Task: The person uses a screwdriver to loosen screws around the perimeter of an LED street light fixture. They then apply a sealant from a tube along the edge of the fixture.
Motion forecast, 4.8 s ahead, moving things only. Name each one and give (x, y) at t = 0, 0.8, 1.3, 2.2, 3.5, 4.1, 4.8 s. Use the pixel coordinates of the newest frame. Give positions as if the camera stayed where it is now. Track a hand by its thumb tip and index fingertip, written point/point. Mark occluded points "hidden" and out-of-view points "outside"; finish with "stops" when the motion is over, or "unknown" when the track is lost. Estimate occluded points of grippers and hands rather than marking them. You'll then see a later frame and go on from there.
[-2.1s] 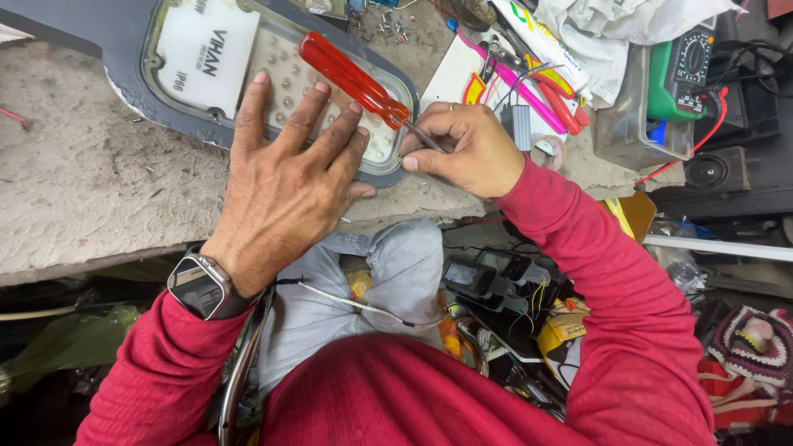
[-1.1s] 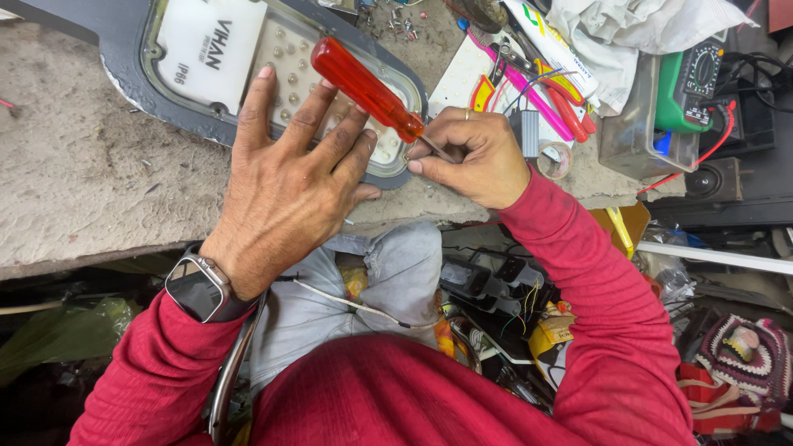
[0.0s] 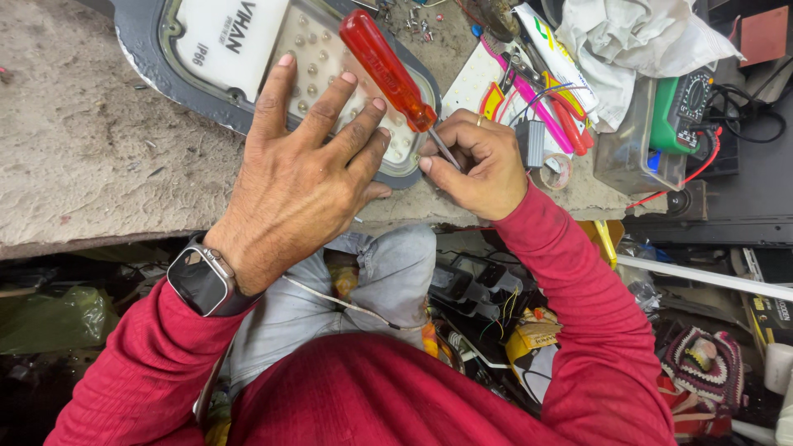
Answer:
red-handled screwdriver: (406, 97) (388, 138) (395, 127) (423, 115) (477, 91) (451, 87) (439, 83)
right hand: (426, 162)/(431, 154) (429, 177)/(429, 165) (424, 173)/(431, 163) (436, 170)/(443, 162) (446, 161)/(468, 145) (427, 162)/(442, 132) (422, 159)/(442, 130)

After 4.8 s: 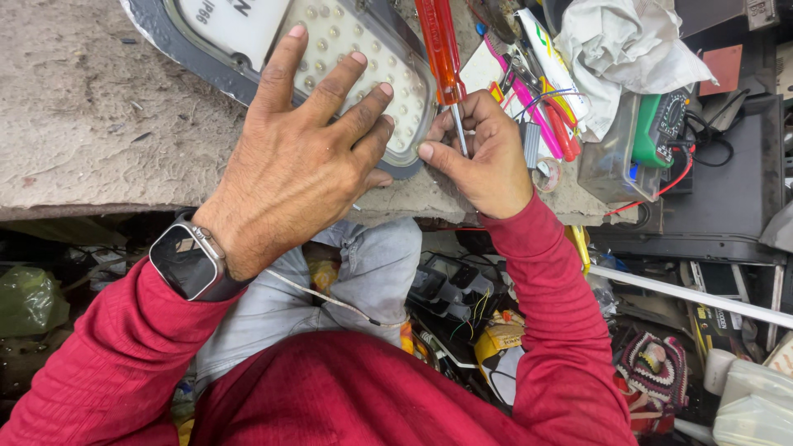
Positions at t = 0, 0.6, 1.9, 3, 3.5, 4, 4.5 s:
red-handled screwdriver: (446, 72) (626, 78) (598, 84) (607, 104) (602, 95) outside outside
left hand: (378, 182)/(379, 122) (377, 170)/(400, 141) (378, 171)/(395, 144) (383, 175)/(400, 145) (381, 174)/(400, 147) (337, 157)/(348, 114) (312, 144)/(334, 122)
right hand: (422, 147)/(445, 121) (515, 113)/(546, 94) (464, 107)/(481, 94) (476, 134)/(493, 105) (472, 125)/(484, 109) (507, 38)/(498, 23) (427, 29)/(428, 12)

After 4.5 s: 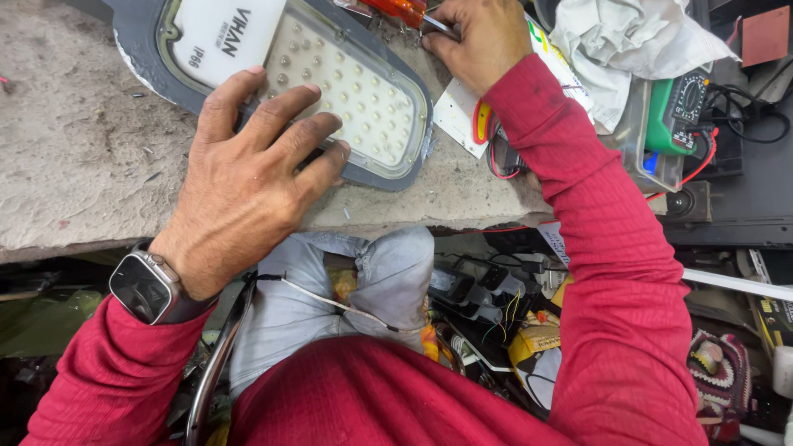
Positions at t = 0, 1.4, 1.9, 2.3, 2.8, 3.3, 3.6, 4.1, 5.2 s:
red-handled screwdriver: (403, 9) (359, 113) outside (597, 71) (573, 82) (556, 96) (538, 99) (557, 104) (555, 106)
left hand: (319, 171)/(338, 148) (310, 163)/(317, 137) (330, 173)/(352, 146) (339, 183)/(366, 153) (343, 181)/(365, 156) (339, 183)/(361, 150) stops
right hand: (433, 43)/(433, 26) (387, 165)/(406, 149) (556, 59)/(547, 49) (489, 115)/(495, 98) (466, 129)/(473, 112) (422, 134)/(436, 118) (411, 145)/(422, 128) (422, 125)/(428, 115) (428, 139)/(437, 126)

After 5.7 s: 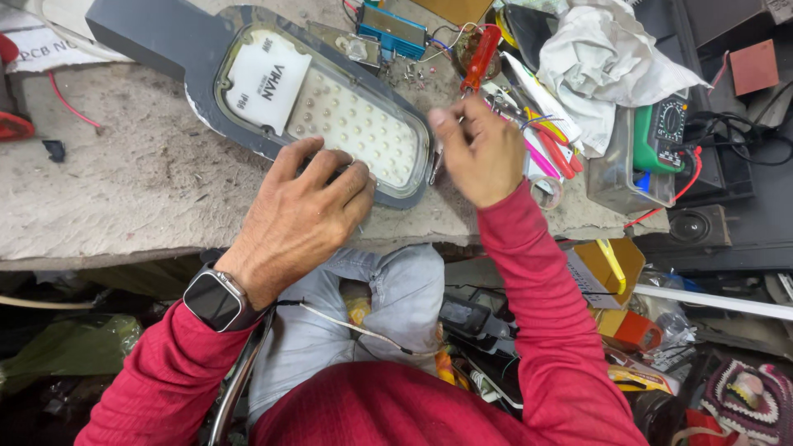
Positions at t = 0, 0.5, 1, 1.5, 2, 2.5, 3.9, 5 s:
red-handled screwdriver: (475, 74) (508, 54) (400, 49) (389, 66) (433, 42) (319, 66) outside outside
gray LED street light fixture: (290, 97) (278, 102) (264, 106) (260, 121) stops
left hand: (349, 208)/(361, 188) (309, 232)/(328, 199) (327, 197)/(330, 166) (350, 196)/(346, 159) (349, 195)/(349, 151) (339, 185)/(336, 144) (322, 177)/(311, 129) (305, 179)/(305, 128)
right hand: (437, 119)/(453, 129) (512, 94)/(532, 67) (420, 82)/(426, 79) (413, 91)/(415, 77) (455, 64)/(463, 49) (348, 97)/(343, 82) outside (308, 35)/(315, 6)

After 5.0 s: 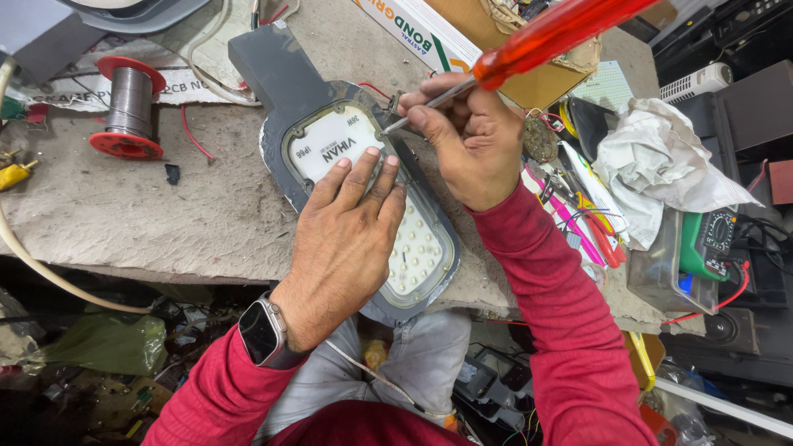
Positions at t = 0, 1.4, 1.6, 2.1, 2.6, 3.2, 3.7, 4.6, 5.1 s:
red-handled screwdriver: (511, 58) (504, 55) (505, 53) (501, 49) (504, 67) (515, 109) (526, 86) (524, 89) (541, 109)
gray LED street light fixture: (347, 164) (347, 164) (347, 164) (347, 164) (347, 164) (342, 179) (354, 178) (370, 181) (360, 167)
left hand: (385, 227)/(394, 182) (385, 228)/(394, 185) (395, 222)/(397, 184) (368, 137)/(372, 108) (400, 115)/(402, 87) (403, 152)/(405, 130) (404, 143)/(416, 129) (364, 71)/(376, 61) (308, 160)/(257, 97)
right hand: (421, 110)/(433, 89) (412, 97)/(417, 87) (410, 96)/(416, 92) (411, 99)/(428, 92) (428, 114)/(426, 104) (614, 106)/(673, 50) (572, 61)/(574, 70) (558, 61)/(536, 72) (528, 134)/(531, 109)

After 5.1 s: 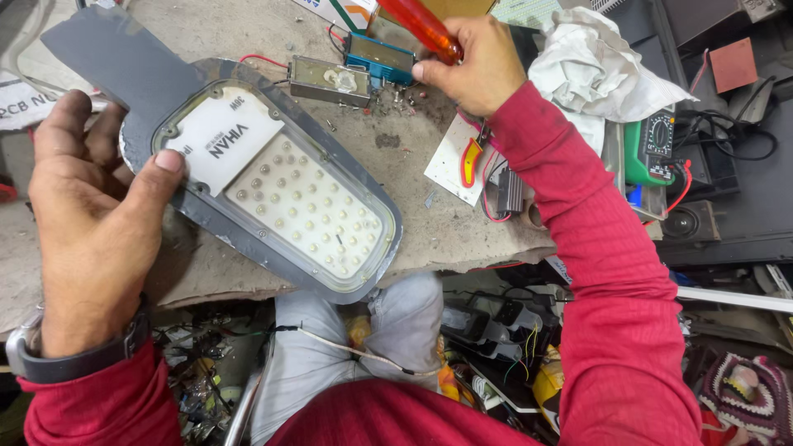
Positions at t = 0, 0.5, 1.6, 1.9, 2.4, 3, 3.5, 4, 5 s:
red-handled screwdriver: (434, 37) (409, 54) (159, 120) (164, 126) (151, 95) outside outside outside outside
gray LED street light fixture: (243, 154) (254, 156) (234, 173) (236, 171) (231, 172) (243, 163) stops
left hand: (161, 162)/(71, 101) (180, 162)/(61, 77) (161, 179)/(33, 77) (170, 184)/(31, 85) (165, 182)/(69, 83) (164, 186)/(35, 85) (162, 180)/(14, 77) (160, 180)/(19, 72) (161, 178)/(23, 72)
right hand: (428, 70)/(424, 40) (414, 78)/(429, 57) (160, 136)/(131, 77) (172, 141)/(127, 91) (173, 138)/(137, 90) outside (62, 10)/outside (51, 98)/(43, 53) (97, 91)/(96, 72)

